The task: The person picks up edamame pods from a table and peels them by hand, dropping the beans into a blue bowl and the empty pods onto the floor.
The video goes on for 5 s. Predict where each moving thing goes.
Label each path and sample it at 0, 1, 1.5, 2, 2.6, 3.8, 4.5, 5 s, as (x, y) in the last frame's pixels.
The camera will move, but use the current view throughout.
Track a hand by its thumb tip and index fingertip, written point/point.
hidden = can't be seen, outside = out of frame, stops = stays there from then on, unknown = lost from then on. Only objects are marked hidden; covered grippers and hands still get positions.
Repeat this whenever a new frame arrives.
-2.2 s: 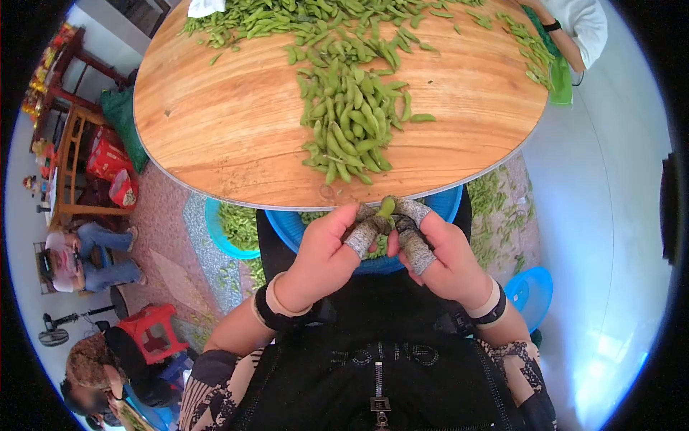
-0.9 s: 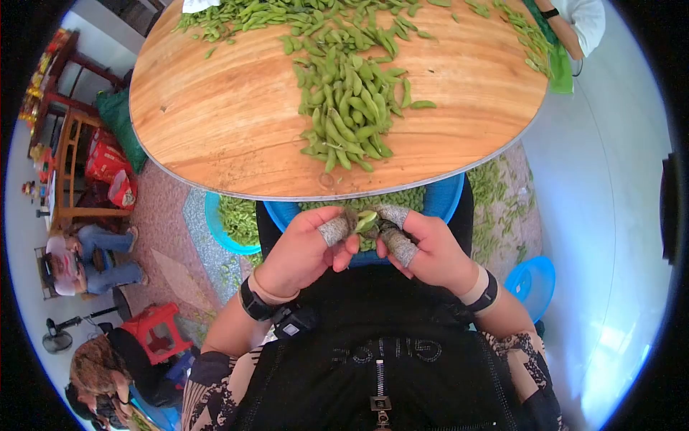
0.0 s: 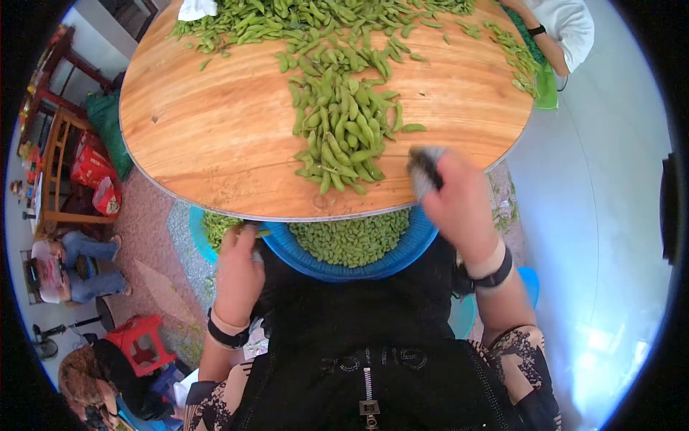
green edamame pod: (412, 128) (351, 209) (368, 225) (364, 241) (358, 253) hidden hidden hidden
green edamame pod: (398, 116) (398, 116) (398, 116) (398, 116) (398, 116) (410, 132) (383, 239) (374, 232)
small black snips: (426, 168) (391, 234) (390, 232) (381, 248) (381, 249) (423, 130) (407, 239) (397, 240)
left hand: (255, 252)/(257, 233) (347, 229)/(353, 211) (352, 239)/(365, 230) (343, 238)/(361, 239) (353, 247)/(362, 253) (305, 256)/(311, 245) (368, 249)/(376, 245) (365, 246)/(376, 236)
right hand: (419, 174)/(422, 157) (378, 254)/(369, 215) (394, 247)/(372, 213) (378, 252)/(367, 228) (367, 270)/(375, 250) (414, 146)/(427, 137) (394, 251)/(391, 229) (399, 257)/(380, 225)

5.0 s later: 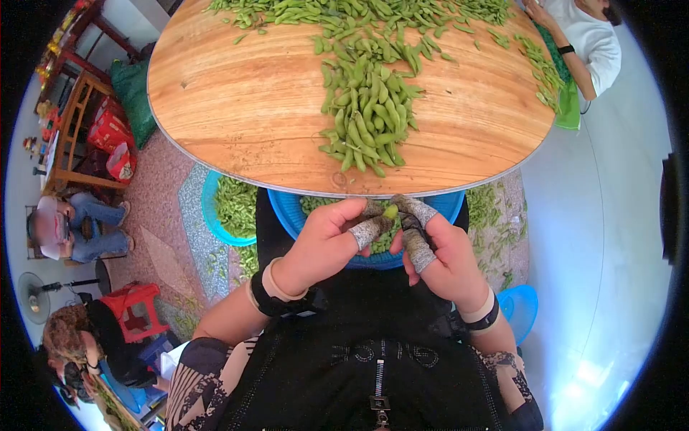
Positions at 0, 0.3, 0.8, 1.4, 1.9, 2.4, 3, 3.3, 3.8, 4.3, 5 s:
green edamame pod: (390, 213) (385, 222) (376, 223) (380, 231) (362, 244) (345, 230) (354, 260) hidden hidden hidden hidden
green edamame pod: (395, 155) (395, 155) (395, 155) (395, 155) (395, 155) (395, 155) (395, 155) (395, 155) (364, 197) (365, 209) (374, 219)
small black snips: (411, 224) (403, 225) (393, 226) (398, 229) (391, 228) (375, 224) (393, 220) (418, 170) (388, 221) (385, 220) (390, 228)
left hand: (380, 226)/(391, 218) (367, 225)/(373, 214) (352, 238)/(356, 228) (366, 253)/(375, 253) (345, 244)/(348, 245) (320, 225)/(337, 241) (329, 246)/(340, 253) (224, 208)/(217, 211) (362, 211)/(374, 206) (354, 224)/(363, 210) (355, 218)/(364, 225)
right hand: (411, 241)/(397, 207) (401, 239)/(385, 221) (393, 243)/(378, 231) (386, 237)/(384, 221) (378, 232)/(388, 216) (353, 239)/(347, 222) (369, 237)/(372, 223) (413, 183)/(416, 158) (369, 229)/(375, 199) (387, 233)/(370, 204) (383, 242)/(378, 207)

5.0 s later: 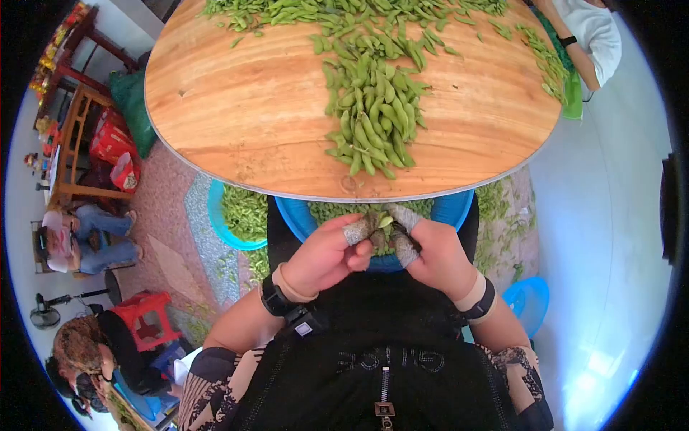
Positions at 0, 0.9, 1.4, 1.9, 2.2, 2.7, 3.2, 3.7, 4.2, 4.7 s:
green edamame pod: (384, 222) (340, 236) hidden hidden hidden hidden hidden hidden hidden hidden
green edamame pod: hidden hidden hidden (366, 199) (342, 184) (379, 198) (380, 215) (379, 214) (387, 231) (368, 232)
green edamame pod: hidden hidden hidden hidden hidden (369, 209) (364, 209) (361, 220) (367, 232) (353, 230)
small black snips: (402, 232) (390, 239) (379, 122) (402, 223) (404, 204) (401, 208) (397, 217) (396, 222) (414, 229) (400, 227)
left hand: (366, 223)/(375, 230) (333, 240)/(328, 242) (259, 215)/(254, 220) (360, 207)/(379, 211) (348, 209)/(358, 189) (350, 233)/(356, 214) (355, 227)/(380, 224) (364, 232)/(360, 222) (368, 250)/(384, 249) (348, 243)/(360, 242)
right hand: (396, 245)/(389, 211) (386, 242)/(389, 223) (374, 130)/(379, 111) (377, 223)/(383, 198) (385, 216)/(392, 178) (402, 227)/(384, 192) (404, 228)/(381, 214) (398, 238)/(384, 231) (395, 238)/(400, 213) (402, 236)/(403, 219)

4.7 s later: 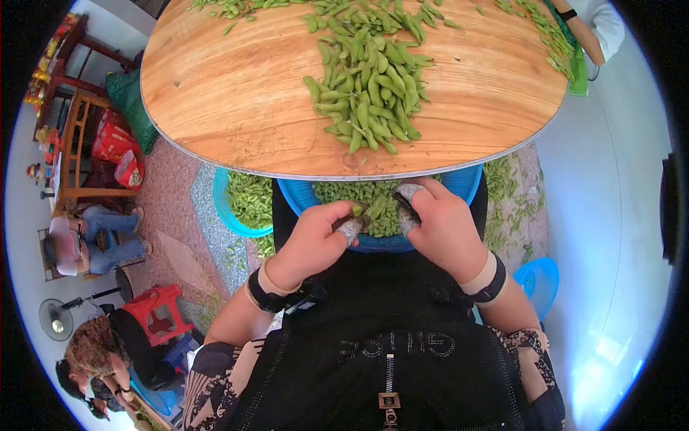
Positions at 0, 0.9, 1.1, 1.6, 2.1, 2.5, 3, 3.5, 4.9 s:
green edamame pod: (357, 210) (363, 203) (362, 205) (365, 202) (379, 210) (383, 216) (378, 216) (374, 224) (375, 231)
small black snips: (406, 206) (403, 210) (398, 213) (412, 205) (403, 215) (401, 214) (397, 215) (391, 219) (401, 218)
left hand: (353, 224)/(365, 223) (360, 225)/(371, 216) (362, 226)/(374, 214) (358, 218)/(368, 208) (363, 227)/(377, 224) (372, 236)/(374, 232) (366, 232)/(361, 219) (359, 226)/(366, 215) (361, 235)/(376, 238)
right hand: (408, 215)/(409, 197) (384, 224)/(394, 212) (379, 229)/(384, 223) (410, 215)/(405, 207) (399, 235)/(385, 212) (398, 226)/(381, 217) (394, 224)/(379, 218) (388, 226)/(375, 224) (390, 230)/(405, 218)

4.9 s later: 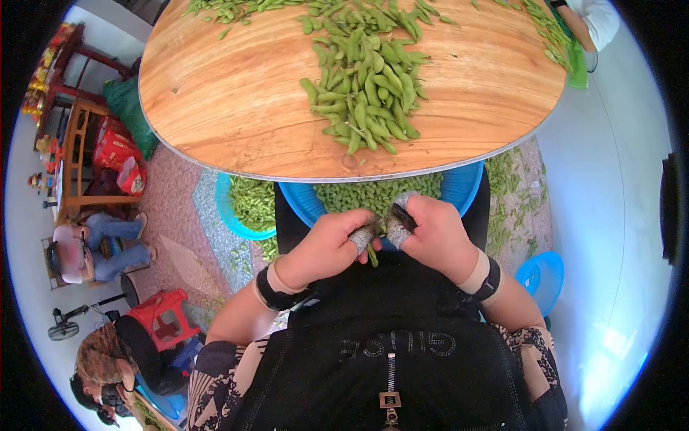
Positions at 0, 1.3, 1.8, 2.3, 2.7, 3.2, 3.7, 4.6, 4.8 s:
green edamame pod: (377, 231) (362, 203) hidden hidden hidden hidden hidden hidden hidden
green edamame pod: hidden hidden (357, 114) (386, 170) (364, 167) (380, 186) (391, 192) hidden hidden
green edamame pod: hidden hidden hidden hidden hidden hidden hidden (408, 132) (381, 191)
small black snips: (403, 217) (394, 215) (373, 109) (430, 154) (400, 181) (404, 189) (422, 207) (441, 144) (420, 171)
left hand: (363, 235)/(378, 237) (348, 223)/(360, 220) (231, 207)/(224, 186) (362, 175)/(382, 165) (358, 184)/(370, 179) (357, 203)/(362, 192) (372, 194)/(384, 195) (270, 212)/(263, 200) (368, 221)/(375, 209)
right hand: (392, 229)/(406, 216) (385, 227)/(383, 210) (363, 122)/(369, 101) (397, 175)/(390, 156) (401, 198)/(379, 160) (407, 206)/(382, 172) (411, 218)/(403, 181) (415, 149)/(420, 125) (400, 187)/(392, 183)

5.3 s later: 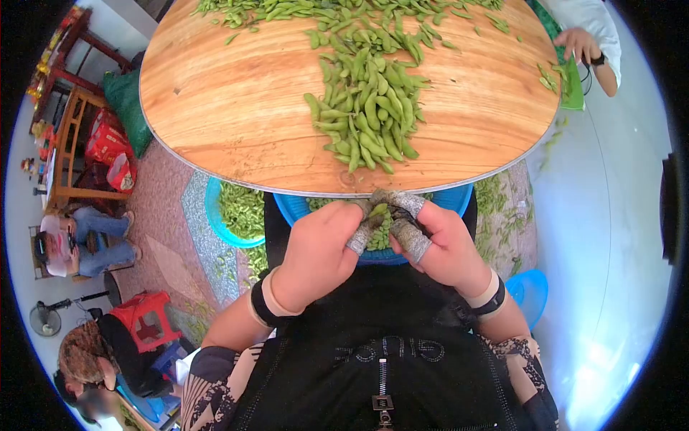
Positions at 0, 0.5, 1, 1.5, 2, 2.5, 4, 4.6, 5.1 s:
green edamame pod: (378, 212) (376, 228) (382, 234) (362, 228) (382, 279) (357, 255) hidden hidden hidden
small black snips: (406, 218) (398, 227) (402, 231) (408, 221) (401, 241) (392, 231) (418, 213) (420, 219) (413, 221)
left hand: (358, 225)/(367, 215) (371, 245)/(366, 232) (370, 234)/(374, 246) (349, 245)/(354, 244) (374, 286)/(378, 288) (348, 263)/(354, 263) (368, 230)/(381, 219) (385, 225)/(396, 219) (373, 225)/(383, 215)
right hand: (398, 234)/(385, 196) (395, 236)/(377, 229) (400, 243)/(381, 229) (404, 232)/(411, 213) (387, 266)/(381, 255) (381, 243)/(380, 222) (415, 230)/(399, 195) (418, 241)/(403, 213) (409, 235)/(394, 215)

